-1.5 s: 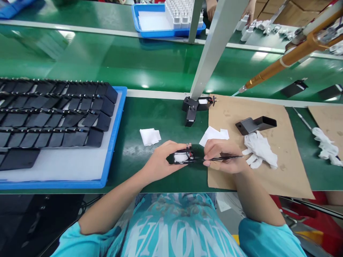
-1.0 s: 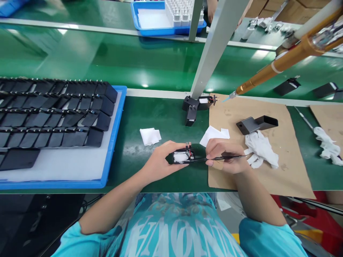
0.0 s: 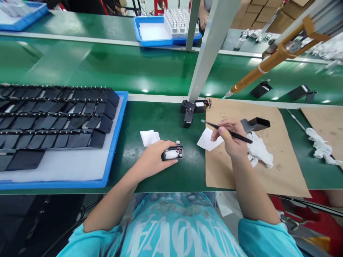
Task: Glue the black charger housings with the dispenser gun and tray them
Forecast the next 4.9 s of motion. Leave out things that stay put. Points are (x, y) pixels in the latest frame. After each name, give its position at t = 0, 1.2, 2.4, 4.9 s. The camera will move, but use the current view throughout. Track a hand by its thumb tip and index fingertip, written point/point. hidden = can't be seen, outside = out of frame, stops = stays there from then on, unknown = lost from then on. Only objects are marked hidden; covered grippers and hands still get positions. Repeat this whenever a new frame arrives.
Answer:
black charger housing: (173, 153) (171, 160) (163, 164) (39, 159)
black charger housing: (261, 90) (261, 90) (261, 90) (105, 134)
thin black pick tool: (228, 132) (204, 136) stops
left hand: (176, 160)/(177, 148) (175, 163)/(185, 153) (159, 152)/(169, 148) (76, 170)/(44, 170)
right hand: (219, 130)/(217, 127) (208, 135)/(203, 129) (206, 135)/(203, 129) (137, 133)/(131, 122)

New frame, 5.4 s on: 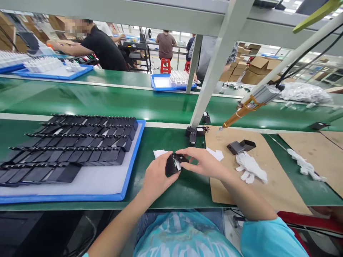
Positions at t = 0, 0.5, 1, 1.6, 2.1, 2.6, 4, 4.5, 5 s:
black charger housing: (174, 164) (180, 166) (177, 165) (175, 159) (177, 160) (178, 161) (182, 167) stops
black charger housing: (206, 118) (206, 118) (206, 118) (184, 129) (172, 134) (176, 138) stops
gold and silver glue dispenser gun: (248, 107) (248, 107) (248, 107) (248, 107) (248, 107) (248, 107) (245, 131) (239, 131) (232, 132)
left hand: (175, 170)/(173, 154) (186, 173)/(186, 161) (185, 170)/(180, 152) (182, 163)/(175, 155) (183, 163)/(176, 155) (184, 164)/(177, 158) (187, 172)/(183, 163) stops
right hand: (182, 165)/(175, 154) (195, 160)/(187, 153) (188, 159)/(182, 153) (176, 117)/(179, 110) (173, 136)/(167, 130) unknown

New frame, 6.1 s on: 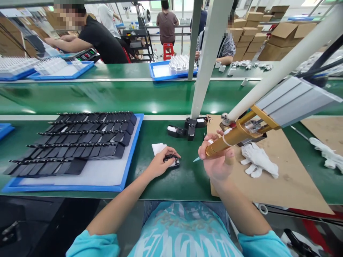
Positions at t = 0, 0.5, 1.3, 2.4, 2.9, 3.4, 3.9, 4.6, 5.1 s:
black charger housing: (172, 161) (178, 165) (182, 165) (178, 158) (178, 149) stops
thin black pick tool: (205, 147) (205, 147) (205, 147) (205, 147) (205, 147) (199, 150) (199, 148) (204, 144) (195, 145)
gold and silver glue dispenser gun: (244, 130) (248, 127) (249, 126) (247, 118) (254, 89) stops
white wipe paper: (209, 151) (209, 151) (209, 151) (209, 151) (209, 151) (209, 151) (217, 147) (187, 144) (187, 144)
left hand: (175, 158)/(177, 154) (176, 167)/(182, 154) (189, 170)/(191, 159) (178, 162)/(180, 148) (176, 155)/(179, 144) (176, 151)/(179, 144) (176, 152)/(179, 144) stops
right hand: (230, 148)/(218, 137) (231, 148)/(218, 138) (229, 147)/(218, 138) (221, 137)/(224, 129) (223, 131)/(244, 120) (206, 145)/(200, 146) (201, 148)/(198, 145) (206, 143)/(207, 142) (196, 144)/(197, 143)

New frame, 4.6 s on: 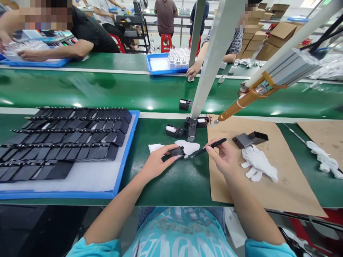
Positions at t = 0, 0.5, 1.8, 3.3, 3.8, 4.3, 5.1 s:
black charger housing: (174, 153) (174, 153) (175, 153) (175, 152) (176, 153) (178, 152) (163, 160)
thin black pick tool: (206, 148) (196, 148) (196, 150) (198, 150) (193, 146) (218, 141) (206, 147)
white wipe paper: (188, 147) (188, 147) (188, 147) (188, 147) (188, 151) (210, 155) (213, 158)
left hand: (176, 157)/(179, 147) (176, 157)/(179, 147) (177, 157)/(179, 147) (177, 158)/(178, 146) (179, 154)/(181, 145) (185, 152)/(187, 149) (161, 146)/(170, 147)
right hand: (208, 147)/(209, 145) (197, 147)/(198, 145) (198, 149)/(199, 147) (200, 148)/(201, 146) (193, 147)/(193, 155) (213, 138)/(211, 144) (204, 144)/(202, 146)

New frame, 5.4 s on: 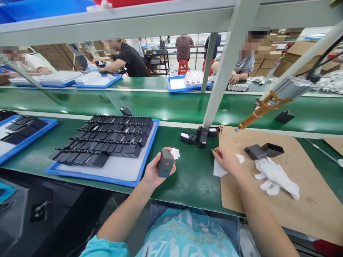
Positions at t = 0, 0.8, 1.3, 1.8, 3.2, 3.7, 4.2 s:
black charger housing: (166, 163) (102, 156) (106, 161) stops
black charger housing: (126, 111) (126, 111) (110, 112) (111, 109) (184, 172) (184, 175) (183, 176)
thin black pick tool: (215, 153) (218, 153) (220, 155) (222, 157) (245, 159) stops
left hand: (162, 151)/(172, 151) (110, 157)/(101, 148) (113, 109)/(103, 102) (116, 102)/(115, 103) (186, 182)/(185, 164) (188, 178)/(190, 169) (185, 175)/(182, 164)

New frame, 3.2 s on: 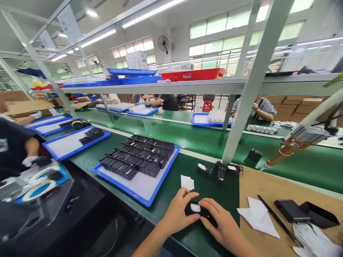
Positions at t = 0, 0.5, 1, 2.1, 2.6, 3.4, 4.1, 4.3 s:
black charger housing: (204, 169) (204, 169) (204, 169) (204, 169) (204, 169) (204, 169) (218, 167) (218, 163)
black charger housing: (196, 210) (196, 214) (195, 214) (191, 216) (204, 201) (219, 209) (214, 206) (214, 207)
black charger housing: (254, 157) (254, 157) (254, 157) (254, 157) (254, 157) (193, 152) (212, 163) (213, 163)
thin black pick tool: (278, 218) (278, 218) (278, 218) (270, 211) (269, 208) hidden hidden hidden
left hand: (197, 218)/(199, 196) (200, 215)/(203, 204) (197, 210)/(196, 195) (201, 213)/(199, 201) (206, 200)/(204, 189) (212, 205)/(212, 190) stops
right hand: (204, 217)/(198, 206) (207, 210)/(201, 201) (209, 205)/(204, 193) (261, 201)/(254, 192) (274, 208)/(270, 199) (193, 154)/(191, 149) (215, 157)/(215, 155) (235, 171)/(235, 169)

